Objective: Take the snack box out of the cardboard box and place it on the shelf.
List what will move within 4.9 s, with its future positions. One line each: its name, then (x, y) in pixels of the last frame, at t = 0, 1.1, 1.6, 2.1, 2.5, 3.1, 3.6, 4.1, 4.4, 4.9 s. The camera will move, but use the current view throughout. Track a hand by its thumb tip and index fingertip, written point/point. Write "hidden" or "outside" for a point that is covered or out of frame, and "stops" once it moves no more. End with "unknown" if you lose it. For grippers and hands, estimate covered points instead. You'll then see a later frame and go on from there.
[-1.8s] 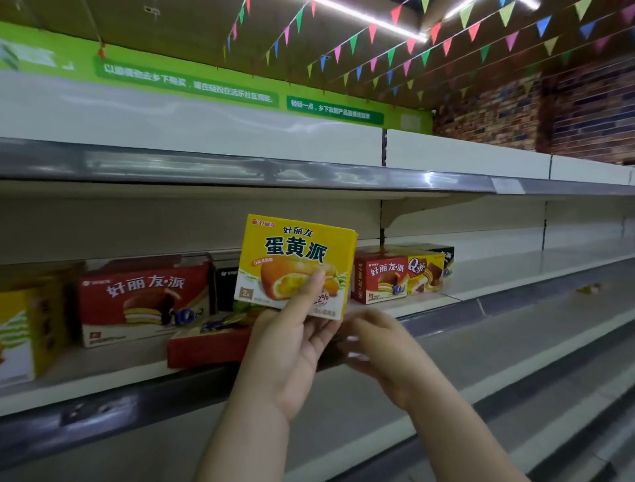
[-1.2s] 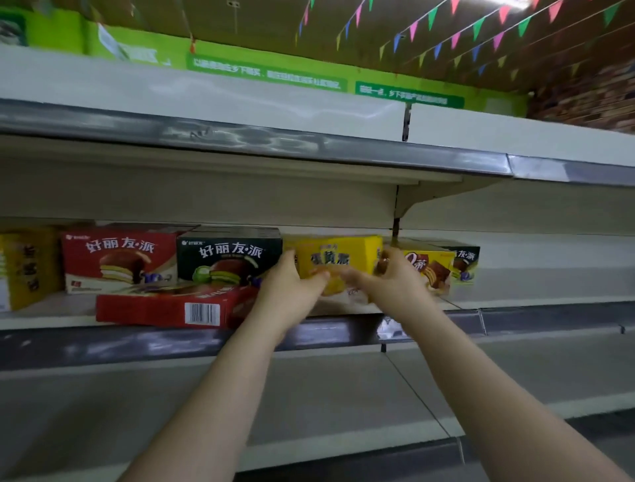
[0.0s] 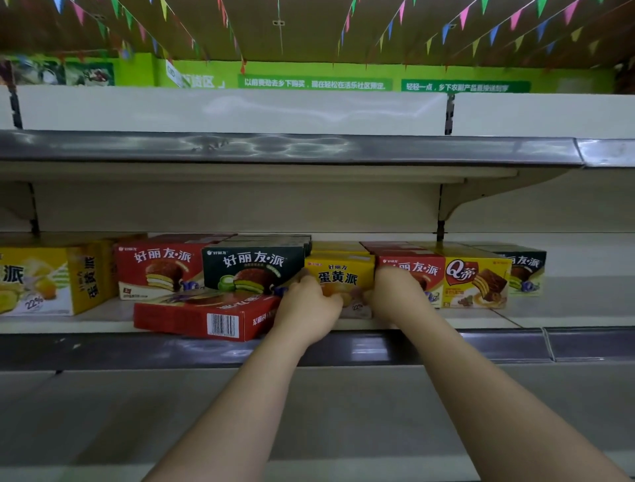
red Choco Pie box: (206, 314) (206, 314) (224, 314) (201, 276) (188, 268) (174, 283) (161, 281) (162, 276) (163, 274) (168, 275)
left hand: (336, 294)/(324, 288) (313, 264)/(306, 227) (163, 286)/(159, 312) (137, 291)/(123, 267) (83, 281)/(118, 266) (95, 283)/(111, 272) (141, 295)/(133, 254) (132, 286)/(110, 251) (137, 275)/(119, 258) (136, 273)/(125, 264)
right hand: (365, 294)/(372, 291) (323, 264)/(337, 279) (249, 288)/(276, 328) (229, 265)/(232, 244) (244, 282)/(226, 254) (199, 275)/(202, 279) (165, 273)/(193, 268) (200, 291)/(212, 291) (205, 293)/(212, 294) (206, 295)/(216, 292)

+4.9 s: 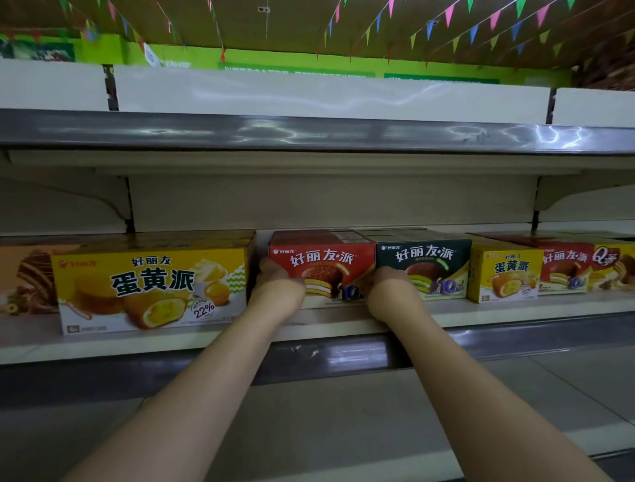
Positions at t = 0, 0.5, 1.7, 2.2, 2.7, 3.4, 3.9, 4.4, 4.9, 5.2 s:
left hand: (295, 273)/(269, 263) (288, 274)/(268, 260) (569, 257)/(571, 229) (588, 271)/(582, 247) (333, 445)/(303, 373) unknown
right hand: (378, 292)/(375, 288) (368, 284)/(370, 282) (556, 269)/(537, 256) (573, 289)/(554, 276) (328, 458)/(292, 454) unknown

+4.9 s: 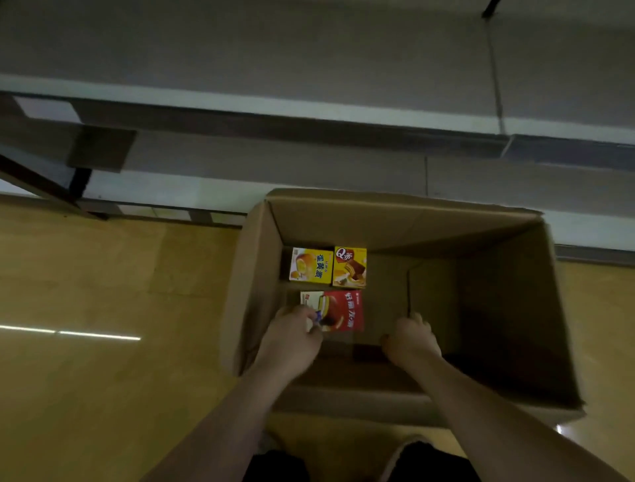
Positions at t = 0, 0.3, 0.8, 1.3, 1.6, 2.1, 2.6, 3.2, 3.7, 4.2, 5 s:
red Choco Pie box: (333, 311) (333, 311) (326, 313) (313, 311) (314, 311) (331, 273) (321, 262) (303, 267) (308, 265) (302, 283) hidden
small yellow Q cake box: (349, 267) (349, 267) (349, 267) (349, 267) (349, 267) (349, 267) (349, 267) (335, 263) (342, 270) (479, 281) hidden
left hand: (319, 320)/(320, 310) (314, 276)/(314, 267) (301, 270)/(306, 268) (302, 280)/(307, 280) (312, 281)/(313, 276) (323, 285)/(303, 242) (319, 272)/(301, 258) (305, 273)/(283, 261) (309, 272)/(288, 255) (307, 307)/(266, 278) unknown
right hand: (387, 334)/(395, 324) (352, 292)/(352, 302) (343, 308)/(344, 307) (316, 303)/(327, 301) (317, 301)/(325, 302) (333, 266)/(331, 254) (362, 234)/(362, 241) (323, 276)/(330, 275) (330, 280)/(364, 271) (521, 306)/(487, 307) unknown

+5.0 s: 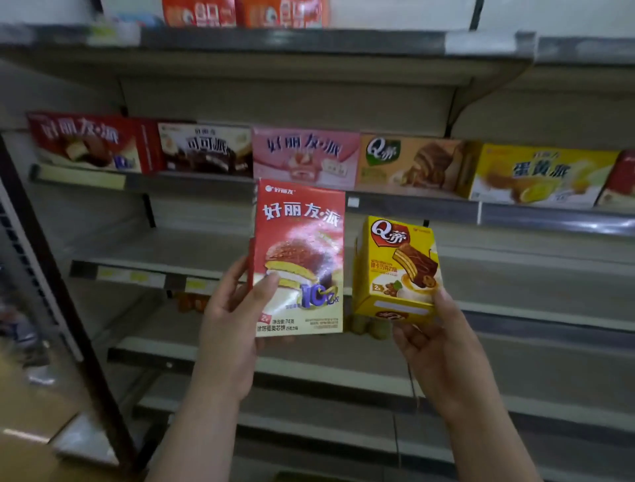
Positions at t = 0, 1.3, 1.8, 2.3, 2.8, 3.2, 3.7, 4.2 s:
red Choco Pie box: (299, 258) outside outside outside outside outside outside outside
small yellow Q cake box: (399, 269) outside outside outside outside outside stops
left hand: (283, 278)/(266, 255) outside outside outside outside outside outside outside

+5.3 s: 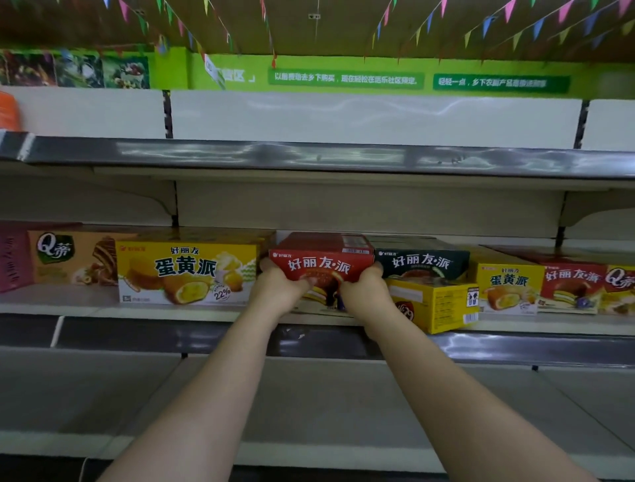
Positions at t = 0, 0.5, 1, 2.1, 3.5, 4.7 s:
small yellow Q cake box: (435, 304) (435, 304) (435, 304) (471, 279) outside outside
left hand: (316, 277)/(285, 265) (313, 274)/(277, 262) (319, 279)/(289, 237) (446, 301)/(420, 285) outside outside/(623, 274)
right hand: (342, 280)/(361, 267) (344, 281)/(377, 260) (331, 275)/(356, 229) (500, 297)/(523, 270) outside outside

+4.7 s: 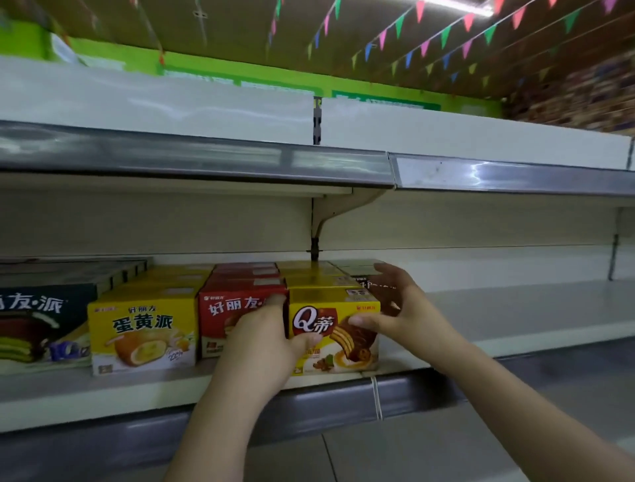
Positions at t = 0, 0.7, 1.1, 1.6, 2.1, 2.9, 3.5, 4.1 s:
small yellow Q cake box: (334, 333) (341, 332) (354, 333) (357, 331) (345, 337) hidden hidden hidden
left hand: (321, 328)/(298, 299) (333, 329)/(285, 263) (397, 334)/(356, 281) (389, 319)/(356, 284) (346, 247)/(336, 228) unknown
right hand: (353, 324)/(365, 268) (365, 303)/(355, 275) (391, 253)/(381, 269) (386, 267)/(377, 277) (365, 240)/(368, 229) unknown

